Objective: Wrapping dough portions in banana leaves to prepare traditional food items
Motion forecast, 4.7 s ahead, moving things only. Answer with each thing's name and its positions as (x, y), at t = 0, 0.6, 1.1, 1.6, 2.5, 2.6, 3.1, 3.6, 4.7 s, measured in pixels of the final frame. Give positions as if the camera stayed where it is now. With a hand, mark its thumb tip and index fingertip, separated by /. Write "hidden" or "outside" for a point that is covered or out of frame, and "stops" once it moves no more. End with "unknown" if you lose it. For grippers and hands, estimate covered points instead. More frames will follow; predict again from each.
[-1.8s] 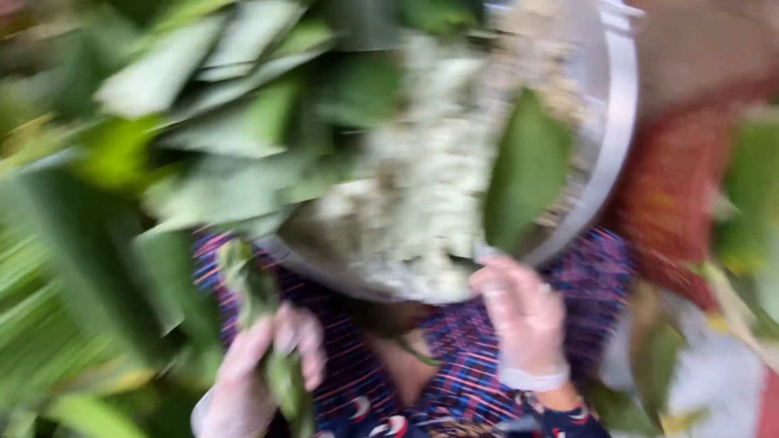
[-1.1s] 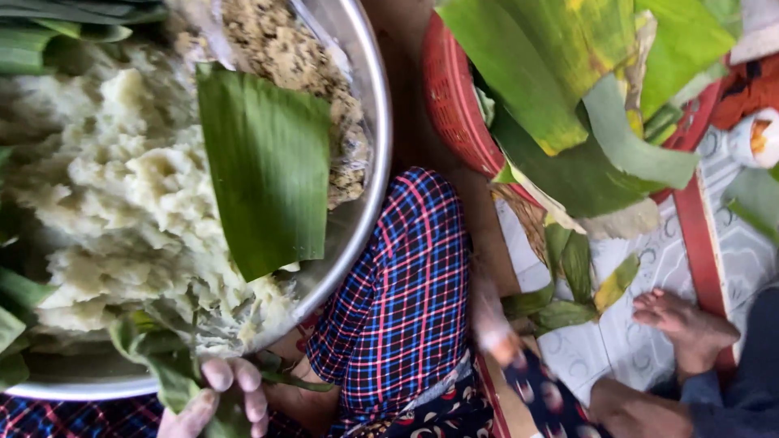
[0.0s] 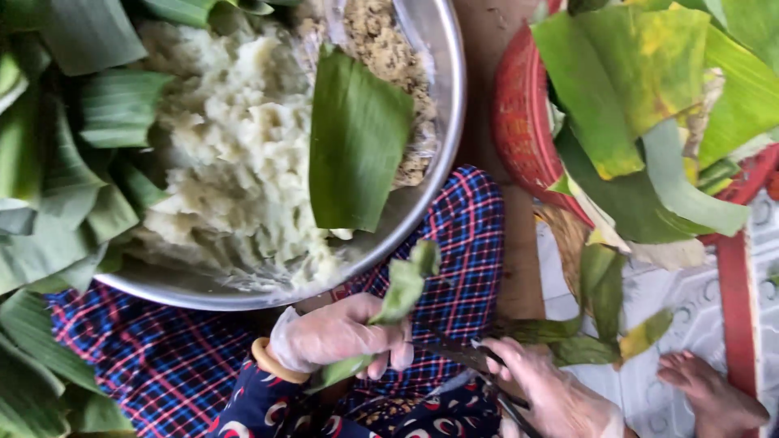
rolled banana leaf parcel: (383, 319) (356, 318) (111, 430) hidden hidden hidden hidden hidden hidden
banana leaf wrapper sheet: (355, 140) (355, 140) (355, 140) (287, 157) (60, 167) stops
left hand: (401, 339)/(399, 358) (339, 278)/(348, 274) (183, 369)/(125, 370) unknown
right hand: (493, 411)/(482, 344) (515, 284)/(517, 265) (300, 307)/(284, 265) (296, 134)/(287, 130) (339, 282)/(309, 238) (297, 234)/(307, 191) (292, 283)/(286, 260) (283, 273)/(259, 210) (299, 226)/(284, 216)

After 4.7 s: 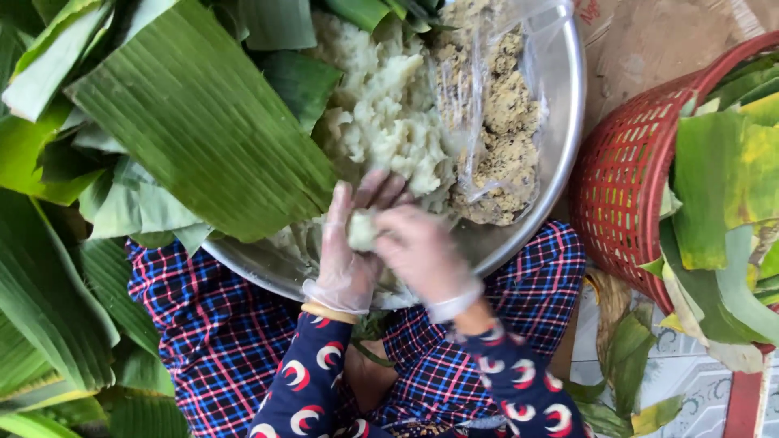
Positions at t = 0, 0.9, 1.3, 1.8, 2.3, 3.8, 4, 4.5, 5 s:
white dough portion: (364, 230) (361, 241) (362, 256) (375, 253) (382, 241) (356, 230) (357, 222) (389, 223) (367, 227)
pinch of tan filling: hidden hidden hidden hidden hidden hidden hidden (465, 176) (417, 207)
left hand: (348, 189)/(381, 169) (333, 203)/(373, 181) (333, 202)/(384, 179) (372, 219)/(388, 199) (385, 230)/(380, 202) (364, 210)/(364, 204) (371, 205)/(373, 203) (352, 202)/(387, 185) (354, 209)/(372, 189)
right hand: (384, 234)/(375, 221) (357, 231)/(353, 221) (360, 257)/(355, 237) (380, 247)/(372, 230) (425, 228)/(426, 205) (486, 130)/(497, 98) (494, 109)/(497, 82) (461, 186)/(454, 173) (375, 233)/(361, 230)

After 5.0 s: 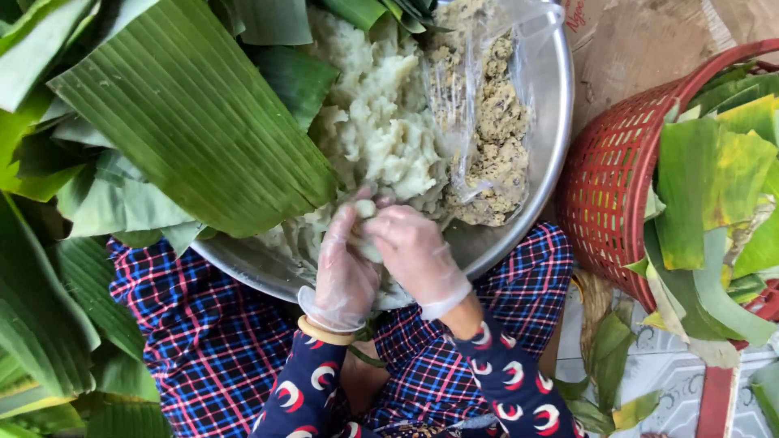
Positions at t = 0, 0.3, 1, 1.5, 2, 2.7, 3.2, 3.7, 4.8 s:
white dough portion: (366, 229) (379, 228) (365, 237) (375, 243) (376, 244) (370, 250) (385, 256) stops
pinch of tan filling: (417, 210) (388, 228) hidden hidden hidden hidden hidden hidden hidden
left hand: (354, 211)/(372, 190) (368, 228)/(369, 185) (372, 231)/(369, 184) (369, 233)/(369, 194) (380, 239)/(379, 199) (353, 223)/(379, 188) (353, 221)/(386, 188) (353, 220)/(386, 188) (378, 219)/(394, 193)
right hand: (374, 235)/(360, 232) (374, 237)/(384, 201) (383, 241)/(380, 223) (382, 250)/(382, 226) (393, 255)/(389, 242) (363, 269)/(376, 210) (385, 252)/(376, 223) (373, 249)/(368, 234) (379, 255)/(368, 240)

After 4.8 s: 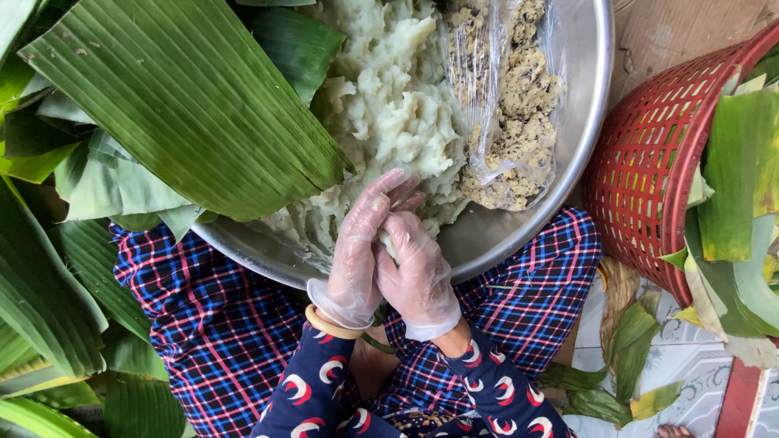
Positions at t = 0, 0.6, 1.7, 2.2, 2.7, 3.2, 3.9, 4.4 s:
right hand: (385, 240)/(373, 224) (384, 239)/(372, 222) (391, 239)/(373, 225) (388, 233)/(388, 192) (395, 237)/(386, 223) (385, 242)/(377, 233) stops

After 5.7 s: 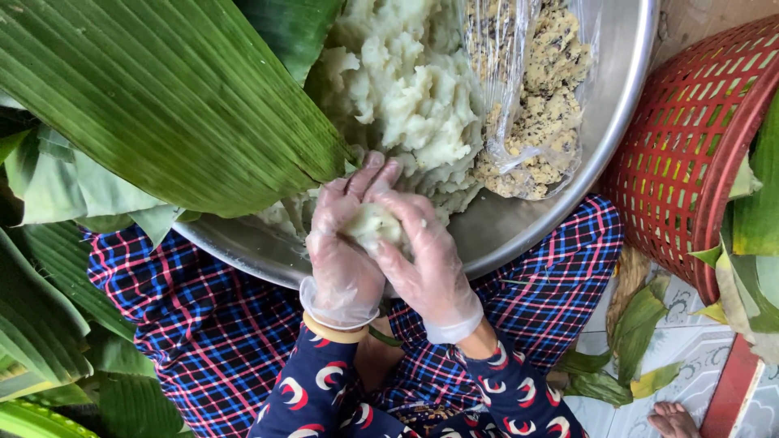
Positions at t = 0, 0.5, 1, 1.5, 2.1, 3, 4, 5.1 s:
banana leaf wrapper sheet: (152, 95) (152, 95) (152, 95) (152, 95) (152, 95) (132, 202) (360, 180) (342, 216)
white dough portion: (376, 227) (372, 222) (390, 221) (376, 216) (398, 222) (428, 237) (362, 227) hidden
left hand: (364, 204)/(369, 167) (338, 190)/(352, 153) (383, 206)/(399, 167) (370, 198)/(396, 178) (367, 207)/(408, 159) (222, 255)/(177, 207) (331, 182)/(350, 164) (337, 211)/(358, 206)
right hand: (388, 233)/(380, 190) (385, 259)/(408, 182) (399, 235)/(401, 201) (391, 227)/(392, 213) (407, 228)/(400, 196) (434, 225)/(430, 209) (380, 240)/(361, 181) (375, 284)/(376, 250)

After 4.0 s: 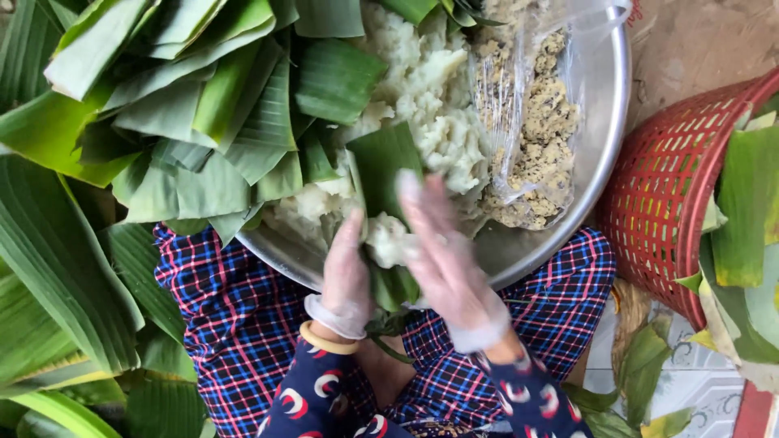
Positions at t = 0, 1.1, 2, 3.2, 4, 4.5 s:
banana leaf wrapper sheet: (387, 201) (374, 227) (342, 246) (393, 248) (472, 358) (485, 367)
left hand: (365, 200)/(379, 188) (371, 220)/(386, 220) (334, 230)/(369, 262) (409, 241)/(422, 226) (501, 355)/(487, 384) (508, 368)/(491, 387)
right hand: (403, 251)/(390, 200) (399, 284)/(399, 258) (368, 287)/(360, 229) (575, 326)/(577, 315) outside/(557, 352) outside/(542, 368)

